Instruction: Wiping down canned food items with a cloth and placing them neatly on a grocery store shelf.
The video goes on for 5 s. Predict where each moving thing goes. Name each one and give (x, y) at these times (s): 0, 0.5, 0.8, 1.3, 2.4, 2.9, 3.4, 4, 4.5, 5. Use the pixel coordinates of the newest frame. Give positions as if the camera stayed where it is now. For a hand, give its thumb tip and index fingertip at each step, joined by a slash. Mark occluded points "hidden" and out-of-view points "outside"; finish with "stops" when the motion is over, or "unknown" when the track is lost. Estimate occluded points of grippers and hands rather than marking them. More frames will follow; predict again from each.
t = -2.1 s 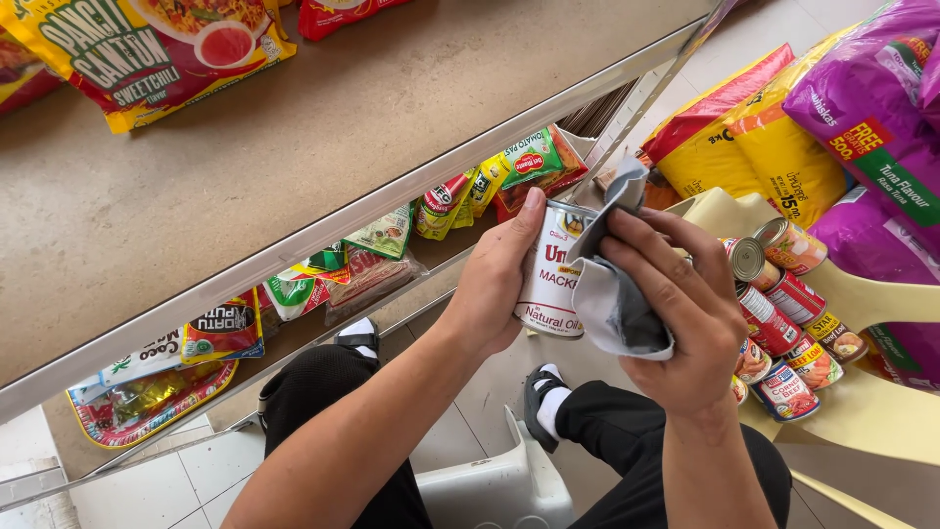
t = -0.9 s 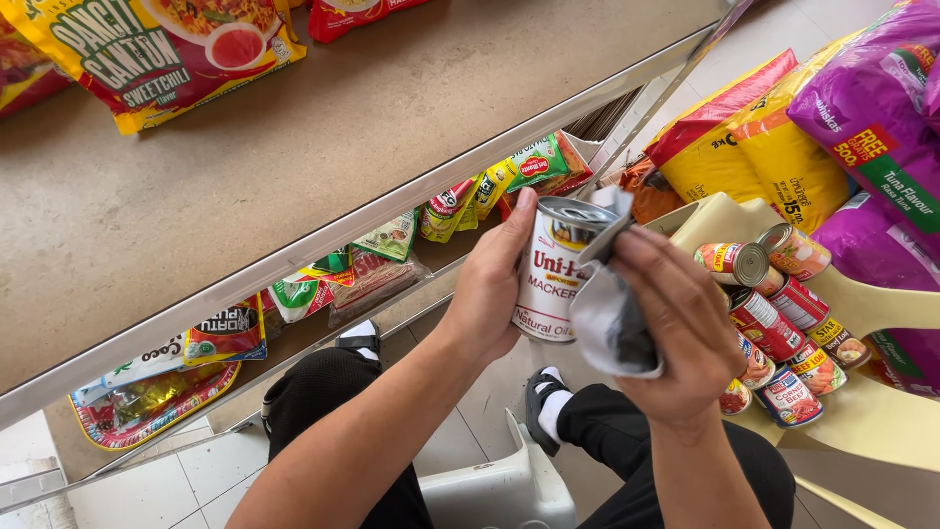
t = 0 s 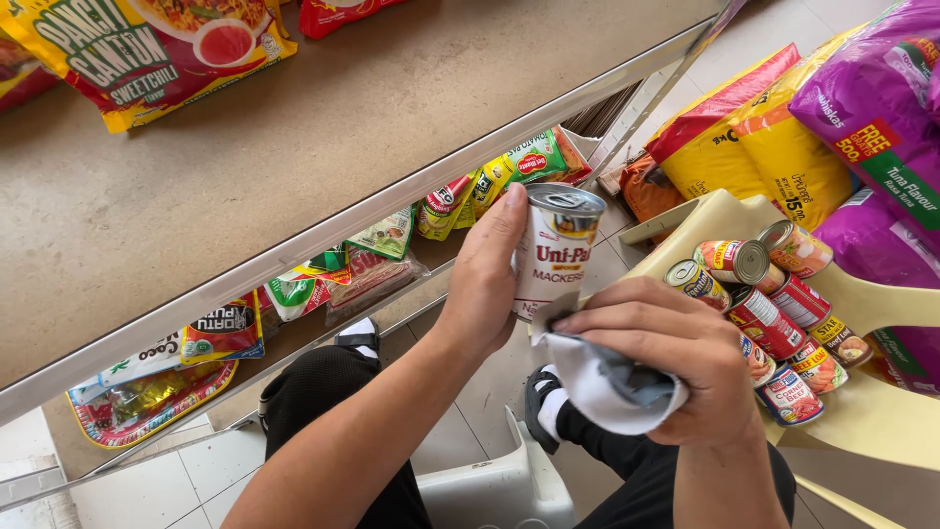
white Uni-Pak mackerel can: (557, 250) (545, 242) (548, 244) (543, 249) (532, 257) (541, 267) (549, 273) (545, 264) (562, 272) (540, 254)
gray and white cloth: (609, 370) (583, 305) (572, 344) (627, 286) (588, 360) (597, 324) (638, 289) (622, 314) (650, 269) (580, 347)
left hand: (509, 191)/(562, 198) (510, 193)/(563, 198) (499, 188)/(551, 194) (491, 186)/(551, 190) (479, 185)/(552, 189) (488, 189)/(564, 196) (504, 197)/(572, 215) (497, 192)/(564, 207) (529, 211)/(576, 225) (495, 192)/(555, 209)
right hand: (595, 389)/(583, 323) (570, 340)/(590, 286) (550, 366)/(555, 310) (609, 311)/(625, 270) (562, 341)/(589, 308) (579, 343)/(612, 288) (627, 310)/(648, 273) (619, 326)/(630, 282) (663, 301)/(681, 267) (558, 353)/(565, 309)

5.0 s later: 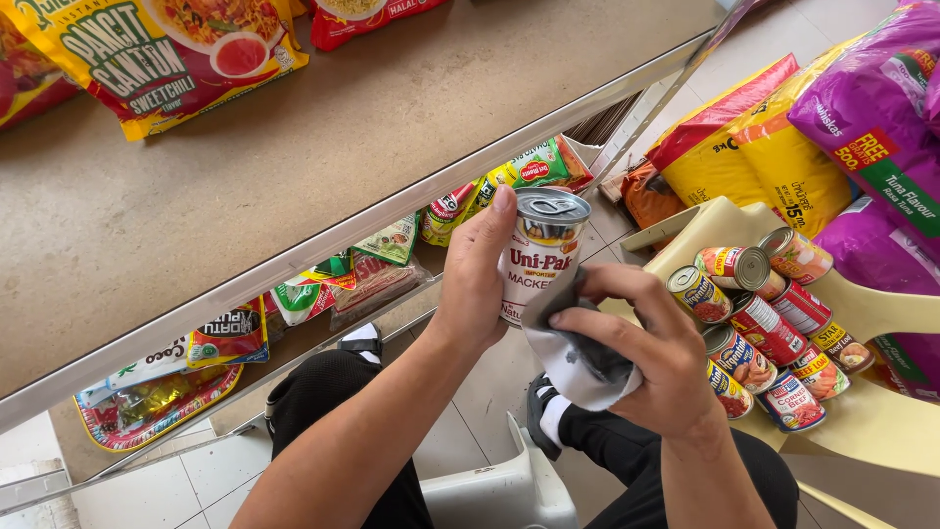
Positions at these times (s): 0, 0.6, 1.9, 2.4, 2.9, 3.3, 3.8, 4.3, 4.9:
white Uni-Pak mackerel can: (542, 254) (534, 253) (550, 271) (541, 260) (538, 225) (567, 289) (565, 272) (568, 248) (562, 250)
gray and white cloth: (582, 347) (591, 361) (606, 329) (576, 327) (539, 331) (626, 268) (625, 280) (590, 312) (582, 315)
left hand: (498, 193)/(558, 210) (491, 185)/(537, 182) (515, 197)/(564, 207) (516, 192)/(552, 215) (507, 180)/(554, 205) (557, 216)/(587, 240) (543, 200)/(590, 223) (539, 203)/(578, 235) (540, 205)/(576, 237)
right hand: (560, 353)/(567, 309) (574, 352)/(578, 318) (575, 338)/(586, 296) (573, 346)/(560, 298) (528, 366)/(527, 317) (615, 294)/(627, 243) (605, 303)/(617, 247) (578, 329)/(583, 279) (560, 338)/(566, 292)

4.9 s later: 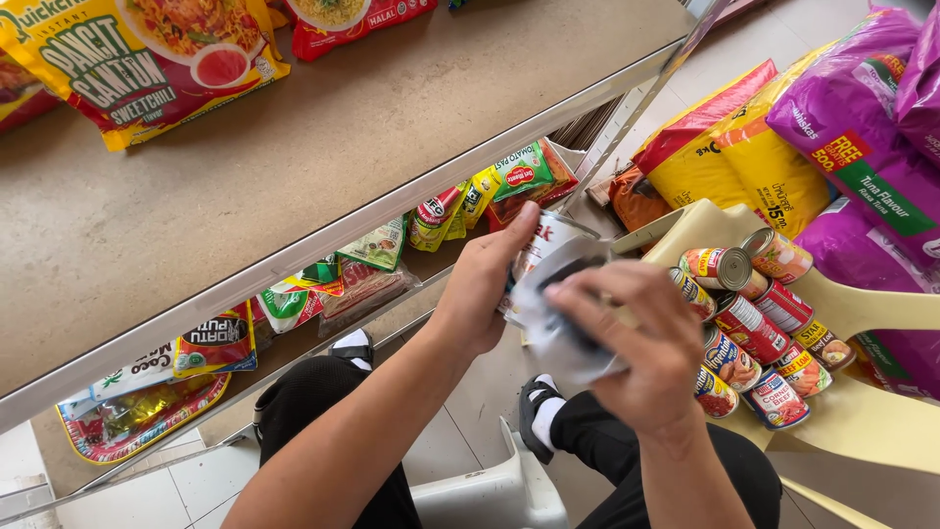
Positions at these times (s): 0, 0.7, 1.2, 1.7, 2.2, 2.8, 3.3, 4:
white Uni-Pak mackerel can: (546, 253) (540, 276) (534, 284) (550, 271) (563, 264) (572, 259) (569, 231) (543, 220)
gray and white cloth: (566, 314) (602, 300) (593, 251) (603, 258) (634, 295) (658, 284) (660, 276) (602, 259)
left hand: (524, 209)/(560, 240) (543, 228)/(565, 237) (591, 314)/(580, 229) (588, 312)/(579, 229) (602, 312)/(589, 214) (606, 307)/(582, 215) (521, 211)/(560, 204) (506, 203)/(560, 215)
right hand: (545, 338)/(549, 292) (583, 298)/(590, 265) (609, 302)/(607, 267) (585, 292)/(586, 257) (637, 297)/(628, 266) (696, 257)/(688, 253) (726, 285)/(702, 253) (584, 324)/(592, 281)

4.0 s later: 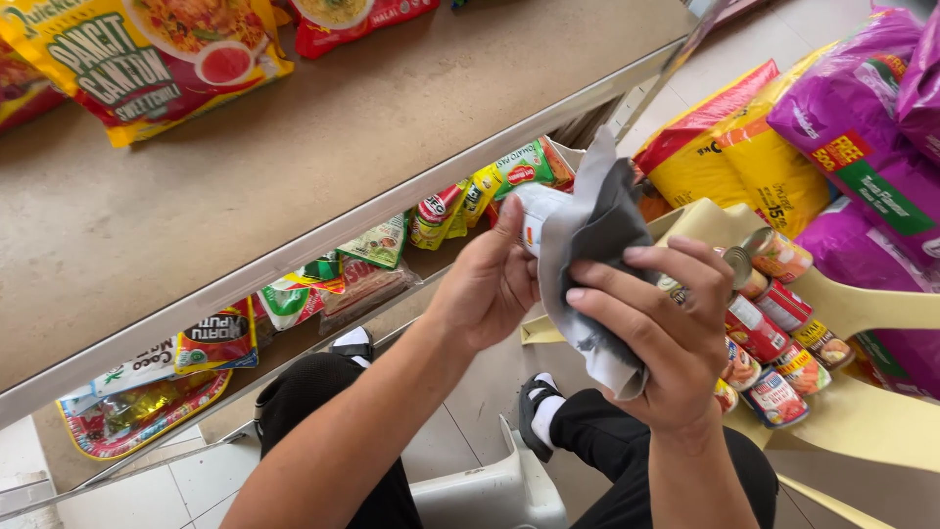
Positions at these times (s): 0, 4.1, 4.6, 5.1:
white Uni-Pak mackerel can: (540, 217) outside outside hidden
left hand: (504, 200)/(558, 213) outside outside unknown

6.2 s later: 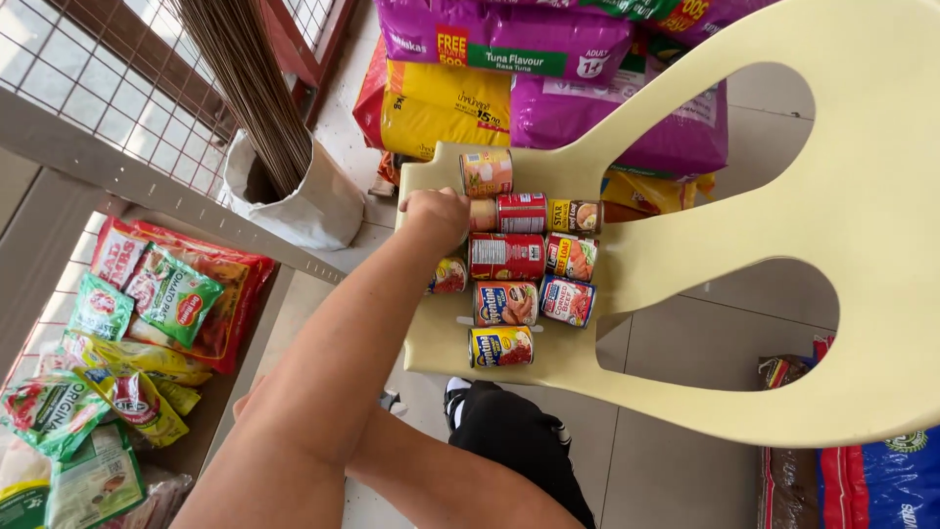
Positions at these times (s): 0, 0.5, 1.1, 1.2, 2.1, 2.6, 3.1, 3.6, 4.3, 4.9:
gray and white cloth: hidden hidden (290, 310) (262, 289) outside outside outside (188, 474) outside outside
red and yellow labeled food can: hidden (409, 159) (180, 398) (190, 391) (146, 466) (165, 468) (185, 471) (223, 467) (169, 479) (200, 470)
left hand: (450, 239)/(460, 206) (410, 196)/(394, 136) (86, 400)/(183, 353) (103, 395)/(199, 350) (49, 460)/(152, 395) (66, 457)/(171, 387) (68, 464)/(185, 387) (131, 442)/(210, 411) (90, 454)/(184, 417) (125, 437)/(201, 399)
right hand: (301, 381)/(283, 359) (295, 393)/(271, 384) (299, 277)/(296, 254) (294, 284)/(296, 250) outside outside outside/(24, 488) (139, 478)/(165, 378) outside/(107, 444) outside/(66, 500)

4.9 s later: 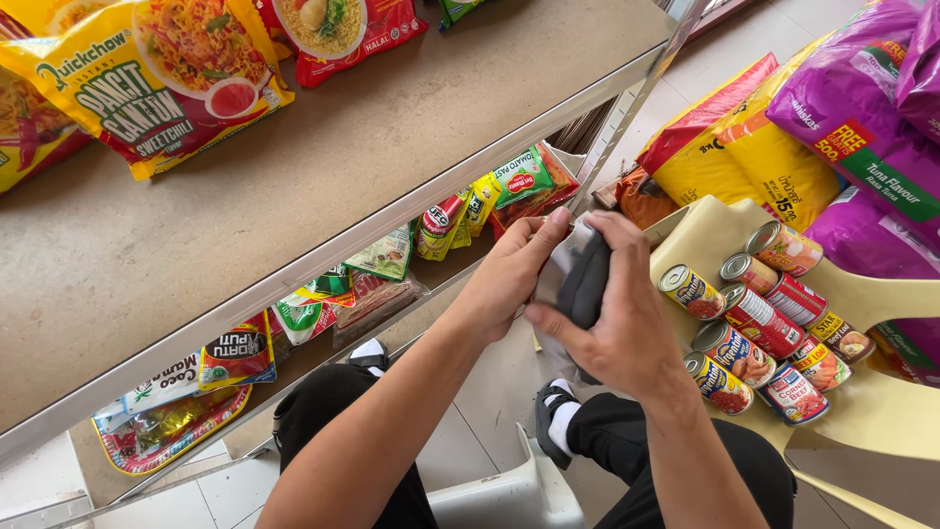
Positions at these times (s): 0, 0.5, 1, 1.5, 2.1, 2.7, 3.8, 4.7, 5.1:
gray and white cloth: (574, 287) (609, 292) (621, 270) (616, 266) (582, 292) (596, 278) (636, 258) (576, 287) (575, 286)
red and yellow labeled food can: (557, 273) (563, 282) (565, 280) (559, 279) (544, 266) (549, 288) (570, 292) hidden hidden
left hand: (559, 213)/(570, 230) (561, 223)/(572, 229) (573, 231)/(554, 231) (548, 223)/(566, 243) (543, 212)/(581, 236) (557, 222)/(570, 246) (556, 219)/(574, 250) (595, 319)/(553, 180) (598, 336)/(551, 180)
right hand: (532, 301)/(600, 223) (628, 240)/(649, 236) (591, 250)/(629, 223) (595, 254)/(639, 212) (547, 303)/(590, 216) (561, 297)/(603, 213) (604, 252)/(632, 214) (581, 318)/(578, 257) (583, 312)/(578, 262)

